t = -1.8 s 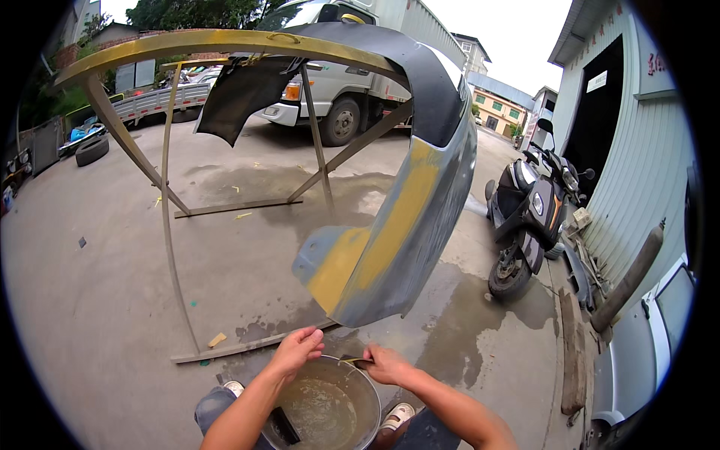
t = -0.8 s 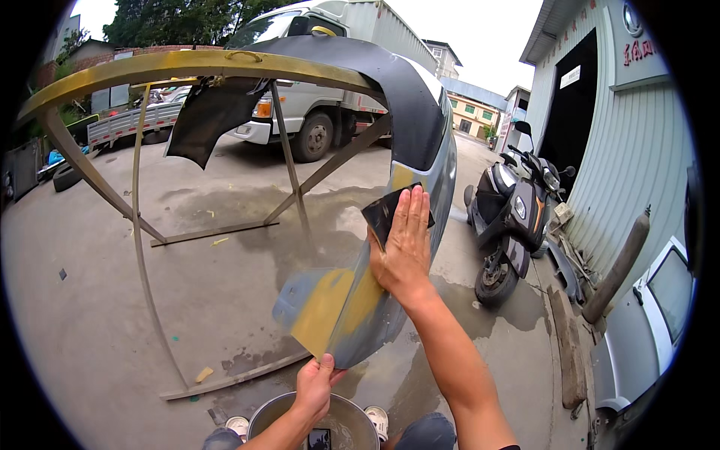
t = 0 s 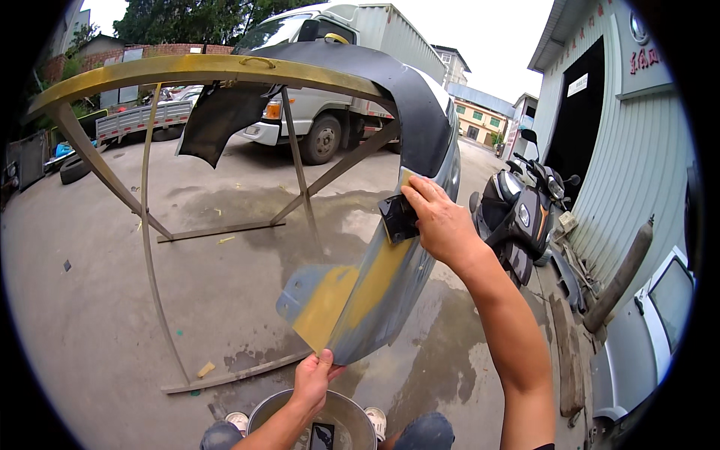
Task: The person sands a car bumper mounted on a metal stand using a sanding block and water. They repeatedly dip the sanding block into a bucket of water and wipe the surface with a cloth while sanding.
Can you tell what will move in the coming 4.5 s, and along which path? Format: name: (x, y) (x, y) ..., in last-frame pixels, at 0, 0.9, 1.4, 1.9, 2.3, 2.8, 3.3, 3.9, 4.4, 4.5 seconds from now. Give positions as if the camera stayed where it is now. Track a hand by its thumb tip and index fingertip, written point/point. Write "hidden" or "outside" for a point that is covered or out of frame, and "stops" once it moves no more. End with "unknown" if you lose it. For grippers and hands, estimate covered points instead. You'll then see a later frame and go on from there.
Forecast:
black sandpaper-covered sanding block: (402, 217) (407, 205) (401, 228) (407, 213) (414, 202) (404, 246) (442, 229) (421, 226) (411, 252) (419, 238)
right hand: (423, 217)/(411, 192) (380, 230)/(407, 196) (382, 232)/(412, 200) (376, 230)/(406, 196) (385, 216)/(423, 187) (382, 245)/(419, 216) (453, 198)/(444, 208) (417, 195)/(412, 210) (417, 211)/(411, 222) (419, 199)/(415, 214)

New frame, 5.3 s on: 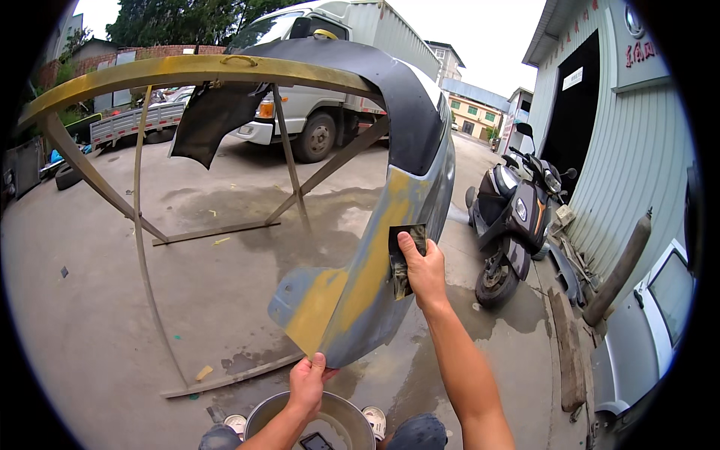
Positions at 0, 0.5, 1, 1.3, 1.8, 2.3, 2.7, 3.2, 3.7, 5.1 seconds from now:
black sandpaper-covered sanding block: (407, 260) (415, 245) (409, 230) (416, 234) (413, 232) (401, 265) (414, 239) (362, 339) (383, 291) (392, 274)
right hand: (402, 229)/(405, 237) (411, 210)/(408, 217) (415, 204)/(410, 211) (415, 206)/(410, 214) (413, 205)/(410, 214) (396, 228)/(398, 230) (405, 202)/(409, 210) (351, 322)/(360, 322) (374, 270)/(381, 272) (367, 290)/(370, 264)

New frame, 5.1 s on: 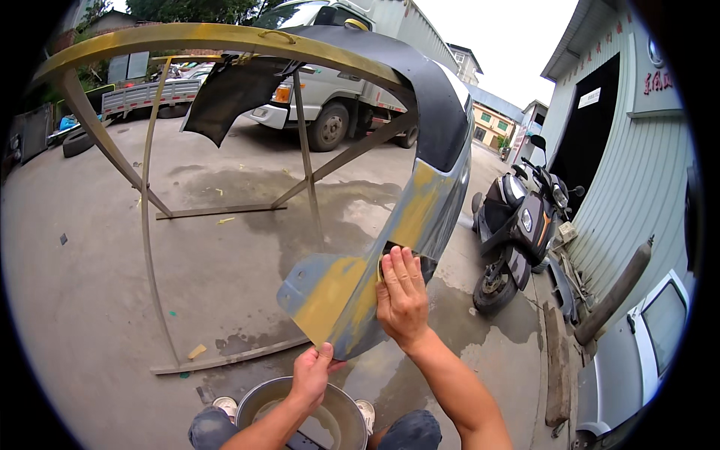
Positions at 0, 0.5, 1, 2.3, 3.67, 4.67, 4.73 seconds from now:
black sandpaper-covered sanding block: (406, 267) (416, 252) (426, 191) (443, 236) (415, 209) (407, 230) (394, 250)
left hand: (327, 341)/(340, 344) (327, 340)/(341, 344) (331, 343)/(345, 347) (327, 339)/(341, 343) (325, 341)/(339, 345) (308, 337)/(334, 340) (309, 336)/(335, 340)
right hand: (380, 281)/(386, 255) (392, 268)/(394, 245) (416, 203)/(420, 183) (453, 259)/(451, 213) (390, 230)/(425, 192) (384, 253)/(414, 208) (372, 273)/(402, 229)

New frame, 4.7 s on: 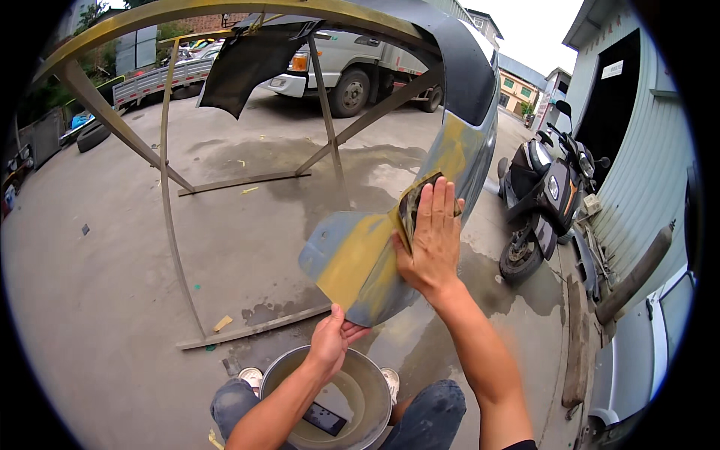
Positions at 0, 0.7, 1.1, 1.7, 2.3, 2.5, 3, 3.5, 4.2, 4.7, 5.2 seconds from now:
black sandpaper-covered sanding block: (423, 209) (434, 174) (420, 187) (440, 155) (388, 345) (413, 337) (409, 352) (411, 354) (377, 368) (357, 389) (324, 375)
yellow and black cloth: hidden hidden hidden hidden hidden hidden hidden hidden (306, 409) (339, 384) (317, 388)
left hand: (336, 302)/(363, 305) (333, 300)/(358, 302) (335, 301)/(359, 303) (333, 300)/(359, 304) (327, 301)/(355, 305) (349, 362)/(345, 372) (341, 408)/(324, 401) (339, 407)/(323, 401) (324, 411)/(309, 403) (323, 357)/(335, 365) (318, 369)/(310, 359)
right hand: (401, 233)/(431, 187) (405, 206)/(442, 160) (398, 221)/(427, 172) (415, 180)/(452, 139) (375, 367)/(385, 336) (415, 338)/(408, 331) (414, 343)/(409, 336) (411, 345)/(404, 340) (374, 350)/(366, 353) (342, 370)/(338, 380) (324, 371)/(321, 371)

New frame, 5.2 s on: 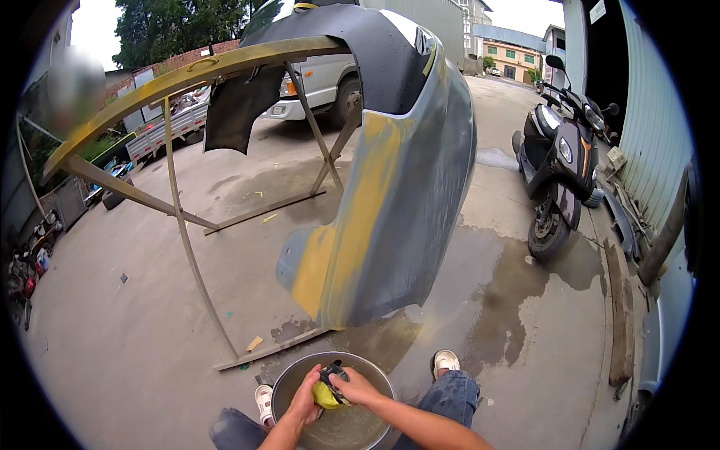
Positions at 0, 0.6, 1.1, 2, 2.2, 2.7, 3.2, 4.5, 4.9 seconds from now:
black sandpaper-covered sanding block: (335, 380) (359, 392) (331, 404) (337, 409) (345, 391) (362, 317) (369, 308) (346, 325) (403, 316)
yellow and black cloth: (327, 393) (366, 404) (373, 388) (374, 385) (357, 379) (420, 306) (441, 260) (433, 280) (433, 281)
left hand: (323, 374)/(321, 366) (350, 392)/(343, 384) (327, 402)/(325, 397) (334, 405)/(334, 399) (337, 388)/(333, 379) (366, 328)/(358, 313) (373, 324)/(382, 302) (351, 342)/(363, 321) (396, 332)/(405, 312)
right hand: (333, 376)/(334, 377) (353, 371)/(340, 393) (371, 378)/(363, 366) (382, 371)/(371, 374) (362, 358)/(346, 379) (417, 298)/(409, 300) (444, 253)/(438, 250) (433, 252)/(421, 267) (435, 251)/(423, 267)

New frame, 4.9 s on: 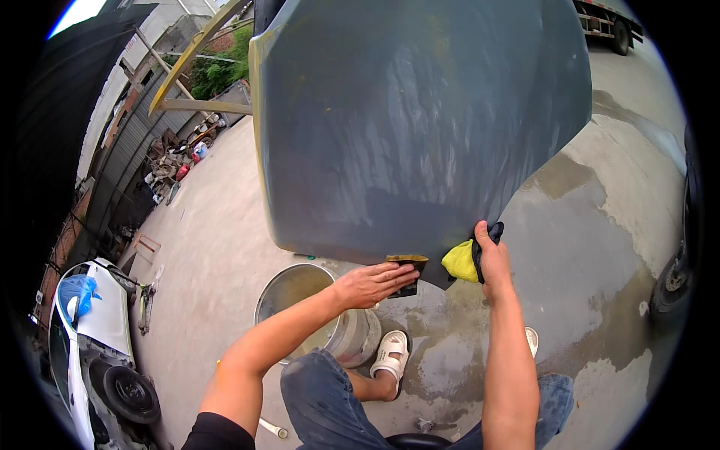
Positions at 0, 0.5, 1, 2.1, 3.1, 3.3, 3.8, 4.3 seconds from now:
black sandpaper-covered sanding block: (405, 276) (426, 269) (407, 245) (359, 260) (443, 231) (459, 248) (460, 234) (351, 183)
left hand: (384, 288)/(409, 273) (404, 288)/(427, 270) (397, 270)/(422, 251) (353, 275)/(377, 260) (429, 256)/(454, 236) (440, 263)/(462, 246) (437, 252)/(461, 233) (354, 221)/(378, 193)
right hand: (483, 218)/(474, 232) (484, 218)/(475, 231) (482, 221)/(475, 230) (489, 206)/(467, 235) (493, 210)/(465, 230) (493, 210)/(466, 229) (493, 212)/(464, 229) (502, 212)/(476, 225)

